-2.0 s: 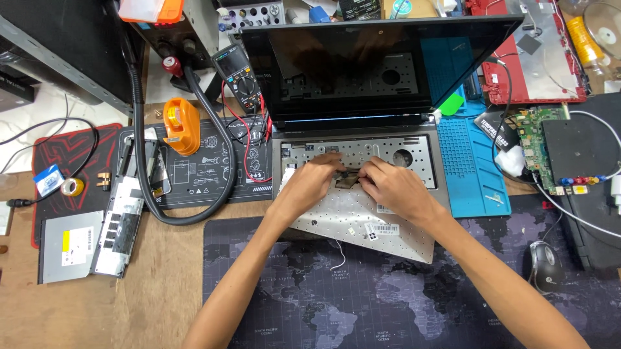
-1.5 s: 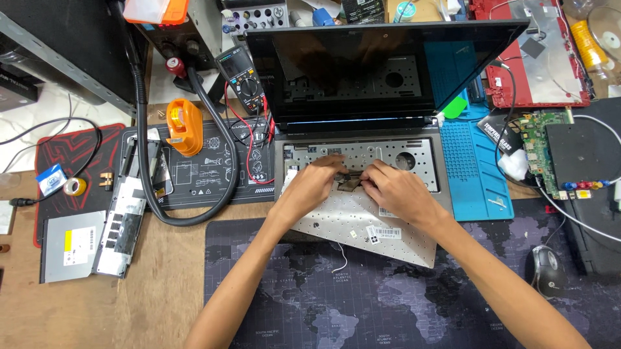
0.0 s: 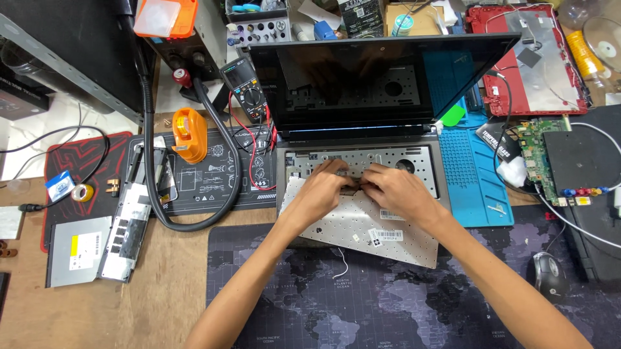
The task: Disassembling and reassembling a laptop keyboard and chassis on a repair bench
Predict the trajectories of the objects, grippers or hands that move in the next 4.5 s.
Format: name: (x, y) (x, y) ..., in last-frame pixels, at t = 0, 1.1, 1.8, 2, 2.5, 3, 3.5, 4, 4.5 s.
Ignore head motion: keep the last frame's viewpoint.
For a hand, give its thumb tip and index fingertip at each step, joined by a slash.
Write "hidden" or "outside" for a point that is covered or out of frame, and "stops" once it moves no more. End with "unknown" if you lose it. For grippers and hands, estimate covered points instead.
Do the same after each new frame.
left hand: (334, 184)/(353, 188) (338, 192)/(351, 196) (331, 195)/(347, 197) (331, 194)/(343, 196) (335, 194)/(344, 194) (335, 193)/(343, 192) (333, 197)/(346, 193) (349, 210)/(351, 201) (350, 216)/(364, 205)
right hand: (367, 188)/(364, 186) (378, 201)/(369, 195) (381, 199)/(369, 194) (379, 195)/(368, 190) (377, 194)/(367, 191) (375, 194)/(368, 195) (362, 246)/(372, 196) (387, 262)/(373, 202) (394, 255)/(373, 201)

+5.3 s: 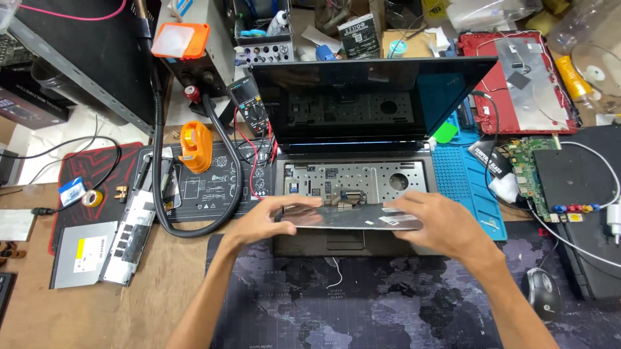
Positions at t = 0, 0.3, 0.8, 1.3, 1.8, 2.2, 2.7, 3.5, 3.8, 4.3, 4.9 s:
laptop keyboard with black keys and silver back: (349, 217) (352, 203) (356, 181) (355, 183) (353, 184) stops
left hand: (296, 233)/(319, 199) (307, 211)/(317, 199) (295, 182)/(281, 157) (303, 176)/(287, 152) (305, 171)/(293, 156) (304, 172)/(291, 162) (281, 173)/(290, 160) (282, 176)/(294, 159) (283, 176)/(293, 159) (285, 173)/(285, 167) (298, 174)/(298, 157)
right hand: (396, 234)/(389, 208) (405, 211)/(409, 185) (425, 173)/(442, 152) (419, 172)/(432, 151) (398, 172)/(416, 154) (397, 174)/(414, 158) stops

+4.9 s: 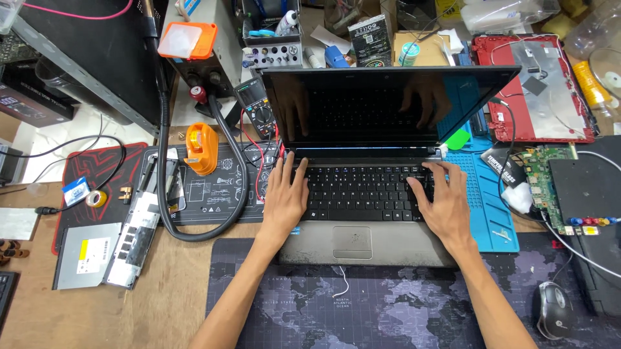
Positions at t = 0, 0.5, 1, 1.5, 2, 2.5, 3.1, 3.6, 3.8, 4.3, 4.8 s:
left hand: (306, 179)/(306, 161) (328, 186)/(320, 163) (398, 181)/(391, 167) (396, 176)/(391, 170) (393, 178)/(390, 172) (391, 181)/(389, 171) (388, 189)/(388, 168) (382, 194)/(386, 174) (377, 202)/(384, 178) (363, 201)/(358, 175) (340, 196)/(337, 174)
right hand: (409, 181)/(424, 167) (410, 181)/(425, 167) (410, 179)/(425, 165) (404, 192)/(424, 172) (399, 192)/(420, 172) (396, 192)/(405, 170) (394, 193)/(401, 171) (396, 194)/(393, 170) (390, 191)/(390, 174) (385, 191)/(383, 170) (370, 191)/(379, 173)

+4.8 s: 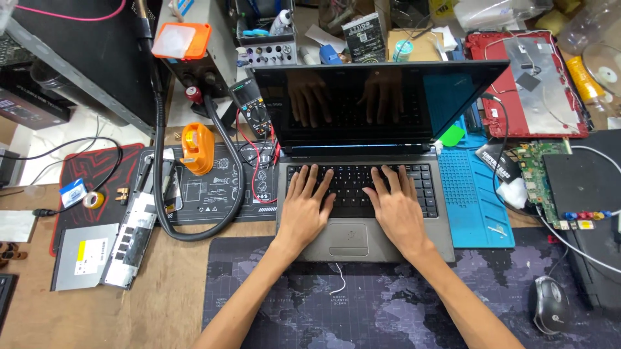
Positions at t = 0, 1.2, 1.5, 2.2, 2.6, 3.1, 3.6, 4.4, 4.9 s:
left hand: (335, 194)/(332, 172) (334, 197)/(336, 174) (334, 198)/(337, 173) (334, 199)/(337, 173) (333, 196)/(337, 171) (341, 197)/(347, 170) stops
right hand: (365, 189)/(373, 171) (346, 196)/(346, 172) (346, 197)/(346, 172) (347, 195)/(346, 171) (348, 192)/(346, 170) (348, 193)/(347, 172) (349, 192)/(355, 173) (353, 116)/(379, 66) (354, 114)/(381, 68)

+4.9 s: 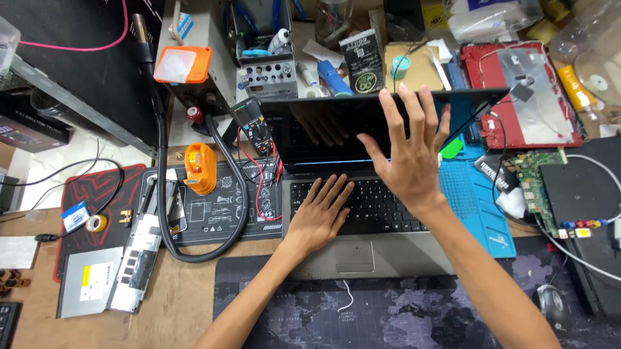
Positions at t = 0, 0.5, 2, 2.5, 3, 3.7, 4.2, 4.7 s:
black and grey Acer laptop: (364, 177) (370, 193) (368, 223) (367, 222) (373, 215) (392, 163) (381, 142) (379, 141)
left hand: (349, 210)/(354, 183) (348, 223)/(358, 207) (346, 283)/(350, 266) (339, 277)/(350, 264) (340, 265)/(353, 251) (336, 164)/(295, 133) (302, 141)/(276, 110) (284, 146)/(278, 134)
right hand: (357, 135)/(384, 93) (365, 169)/(388, 140) (382, 283)/(379, 270) (379, 277)/(371, 268) (380, 263)/(379, 253) (440, 162)/(500, 126) (479, 147)/(500, 117) (475, 143)/(502, 111)

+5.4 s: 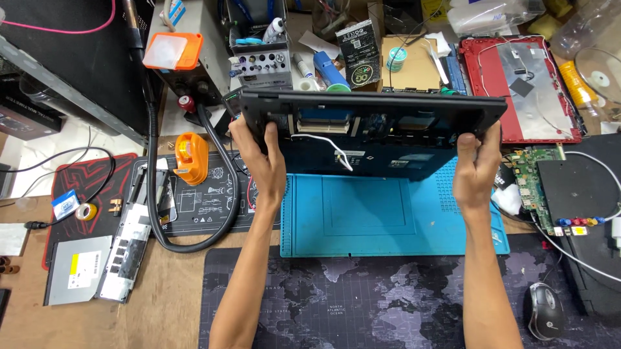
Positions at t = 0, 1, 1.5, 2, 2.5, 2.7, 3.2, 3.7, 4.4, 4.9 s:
black and grey Acer laptop: (370, 134) (366, 225) stops
left hand: (267, 124)/(260, 115) (301, 186)/(281, 178) (296, 184)/(273, 173) (294, 185)/(276, 179) (325, 194)/(320, 174) (324, 195)/(320, 176) (310, 195)/(318, 182) (304, 196)/(313, 195) (306, 195)/(316, 198) (306, 196)/(320, 198)
right hand: (473, 130)/(466, 116) (430, 176)/(443, 171) (425, 176)/(439, 174) (426, 185)/(437, 169) (348, 186)/(343, 169) (332, 183)/(322, 171) (333, 184)/(337, 184) (333, 186)/(332, 187) (332, 188)/(328, 190) (333, 190)/(329, 192)

